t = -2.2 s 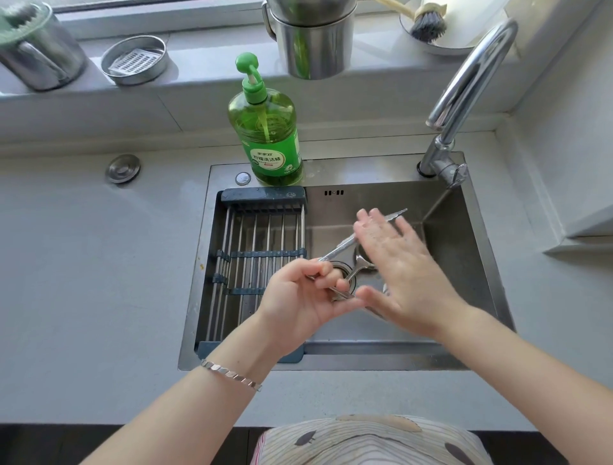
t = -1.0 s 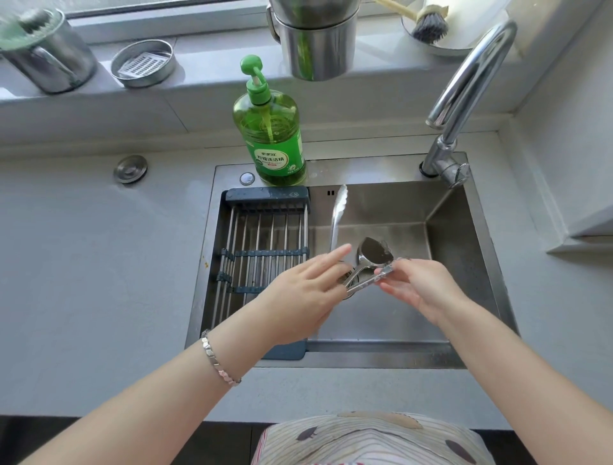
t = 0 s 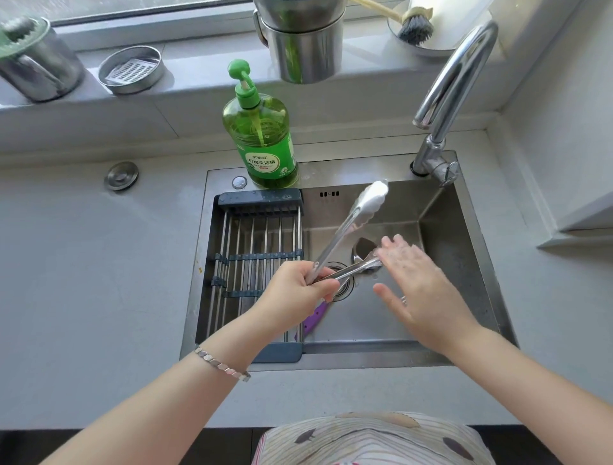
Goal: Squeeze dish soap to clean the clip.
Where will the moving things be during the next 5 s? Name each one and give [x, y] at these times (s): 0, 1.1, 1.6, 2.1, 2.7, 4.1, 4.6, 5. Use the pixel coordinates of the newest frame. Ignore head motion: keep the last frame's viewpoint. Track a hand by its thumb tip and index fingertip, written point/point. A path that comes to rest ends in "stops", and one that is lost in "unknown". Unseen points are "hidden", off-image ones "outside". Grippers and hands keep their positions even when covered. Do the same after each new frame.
metal kitchen tongs: [343, 247] [369, 257] [337, 239] [345, 228] [346, 229] [264, 174] [270, 173] [267, 164]
left hand: [333, 281]/[332, 289] [355, 300]/[340, 292] [337, 281]/[322, 280] [331, 270]/[324, 271] [332, 267]/[322, 269] [258, 181]/[263, 199] [265, 181]/[269, 199] [261, 170]/[265, 188]
right hand: [370, 277]/[374, 258] [348, 287]/[354, 304] [328, 278]/[335, 269] [311, 307]/[330, 261] [310, 310]/[326, 260] [234, 71]/[234, 86] [238, 76]/[238, 84] [241, 76]/[238, 81]

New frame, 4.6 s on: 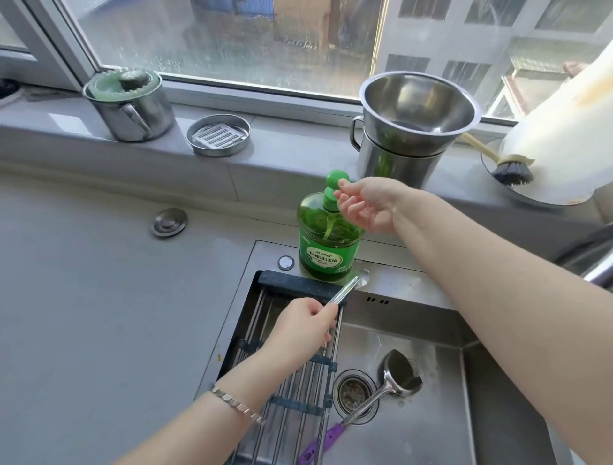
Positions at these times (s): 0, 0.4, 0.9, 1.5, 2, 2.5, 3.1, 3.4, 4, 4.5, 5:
metal kitchen tongs: [342, 293] [343, 286] [349, 292] [347, 291] [344, 292] [408, 381] [437, 414] [448, 420] [466, 411] [447, 432] [450, 438]
left hand: [333, 299]/[335, 325] [334, 290]/[336, 314] [340, 295]/[340, 322] [338, 299]/[338, 323] [337, 300]/[337, 321] [420, 385]/[411, 418] [422, 436]/[426, 462] [437, 444]/[416, 460] outside [403, 389]/[418, 443] [418, 415]/[417, 464]
right hand: [335, 184]/[335, 195] [339, 186]/[338, 195] [340, 186]/[340, 198] [328, 168]/[338, 185] [353, 168]/[342, 198] [421, 361]/[391, 338] outside/[431, 358] [456, 455]/[439, 356] outside/[394, 424] outside/[410, 392] outside/[436, 378]

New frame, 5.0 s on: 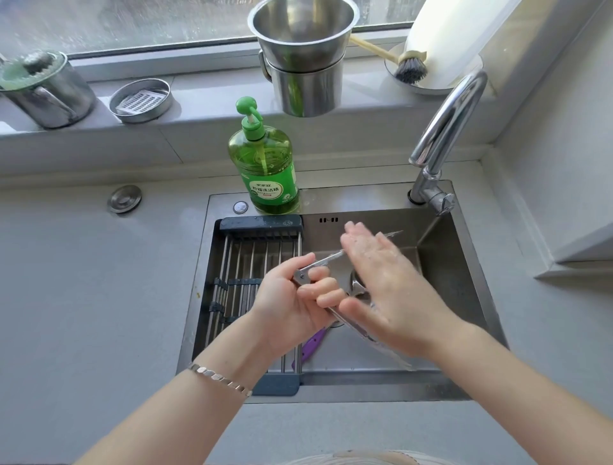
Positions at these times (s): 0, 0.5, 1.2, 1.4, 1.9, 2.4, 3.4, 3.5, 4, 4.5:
metal kitchen tongs: [335, 259] [351, 279] [365, 283] [356, 269] [352, 283] [367, 261] [359, 261] [361, 264] [349, 256] [335, 261]
left hand: [316, 254]/[310, 278] [344, 286]/[321, 299] [336, 293]/[318, 316] [330, 288]/[316, 312] [339, 284]/[354, 298] [342, 285]/[325, 305] [348, 316]/[343, 313] [344, 330]/[344, 313] [342, 328]/[350, 305] [336, 315]/[345, 313]
right hand: [331, 293]/[336, 233] [354, 309]/[351, 251] [383, 240]/[389, 249] [384, 249]/[384, 248] [423, 244]/[392, 254] [367, 305]/[372, 266] [342, 315]/[351, 279] [321, 353]/[324, 297] [331, 323]/[337, 283] [359, 301]/[366, 286]

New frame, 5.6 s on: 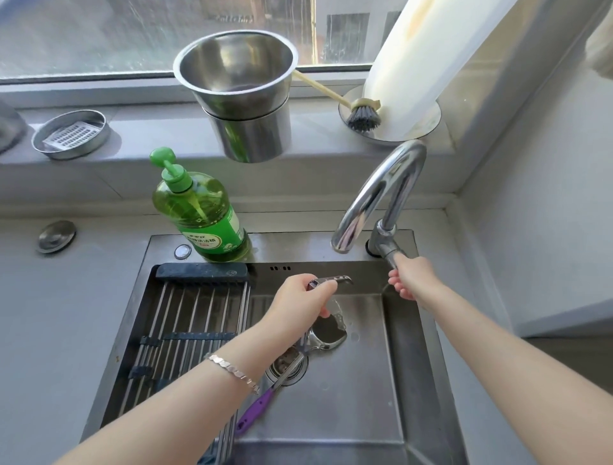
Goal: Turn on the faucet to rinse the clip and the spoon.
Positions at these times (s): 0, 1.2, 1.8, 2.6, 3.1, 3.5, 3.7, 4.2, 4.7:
metal kitchen tongs: [328, 281] [297, 313] [291, 324] [281, 299] [307, 309] [317, 302] [321, 302] [299, 326] [295, 338]
left hand: [331, 279]/[322, 298] [289, 356]/[286, 376] [269, 349]/[268, 390] [282, 298]/[291, 322] [277, 305]/[294, 311] [329, 319]/[321, 341] [333, 317]/[325, 362] [290, 346]/[283, 336] [277, 368]/[266, 383]
right hand: [394, 257]/[389, 276] [318, 268]/[296, 288] [300, 287]/[288, 286] [325, 299]/[316, 310] [305, 289]/[297, 299] [313, 275]/[309, 295] [310, 285]/[308, 303] [289, 313]/[281, 323] [322, 285]/[310, 289]

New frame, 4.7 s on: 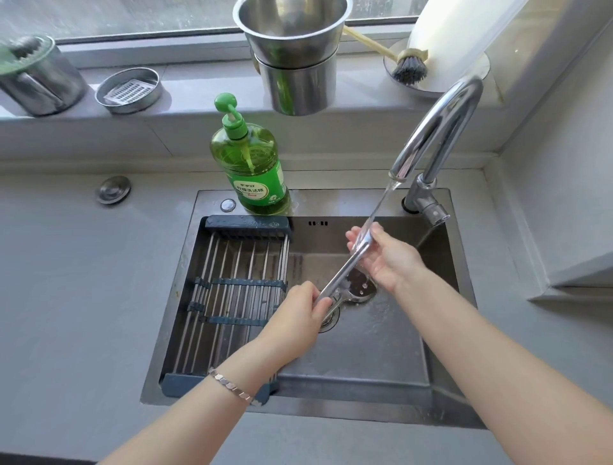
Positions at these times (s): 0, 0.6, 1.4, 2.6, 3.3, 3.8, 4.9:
metal kitchen tongs: [345, 270] [344, 266] [375, 260] [371, 236] [329, 312] [314, 279] [327, 266]
metal spatula spoon with purple handle: [331, 309] [331, 309] [331, 309] [331, 309] [331, 309] [301, 269] [350, 265]
left hand: [329, 295]/[319, 308] [323, 288]/[322, 303] [349, 236]/[378, 267] [376, 242]/[361, 267] [318, 316]/[303, 319] [313, 284]/[309, 297] [359, 265]/[336, 284]
right hand: [370, 225]/[360, 228] [378, 252]/[388, 254] [455, 218]/[409, 220] [399, 220]/[375, 237] [349, 316]/[347, 317] [337, 294]/[335, 296] [376, 255]/[371, 253]

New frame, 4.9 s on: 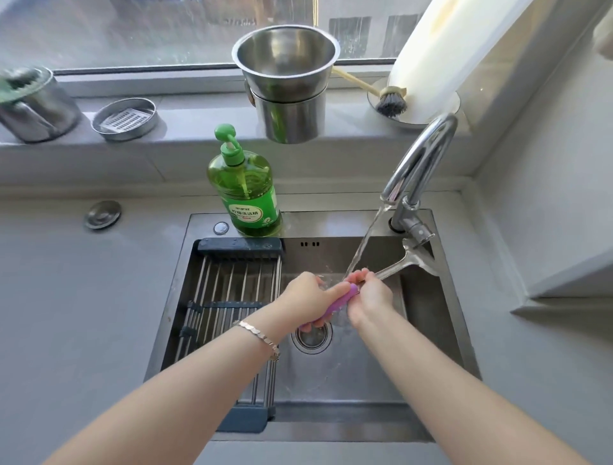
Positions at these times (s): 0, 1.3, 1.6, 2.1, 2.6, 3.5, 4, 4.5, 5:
metal kitchen tongs: [324, 285] [274, 314] [266, 313] [257, 319] [238, 302] [266, 333] [277, 327] [313, 302] [320, 302]
metal spatula spoon with purple handle: [375, 277] [301, 315] [283, 313] [278, 324] [282, 323] [289, 331] [303, 327] [332, 306] [366, 279]
left hand: [354, 283]/[332, 303] [279, 335]/[261, 337] [258, 328]/[242, 331] [249, 333]/[235, 340] [256, 338]/[243, 325] [255, 362]/[251, 351] [269, 356]/[264, 347] [307, 331]/[301, 331] [323, 258]/[328, 276]
right hand: [368, 273]/[364, 271] [307, 307]/[304, 298] [318, 310]/[313, 307] [324, 282]/[332, 269] [342, 276]/[334, 309] [321, 301]/[328, 281] [320, 331]/[330, 281] [338, 308]/[330, 276] [353, 263]/[350, 270]

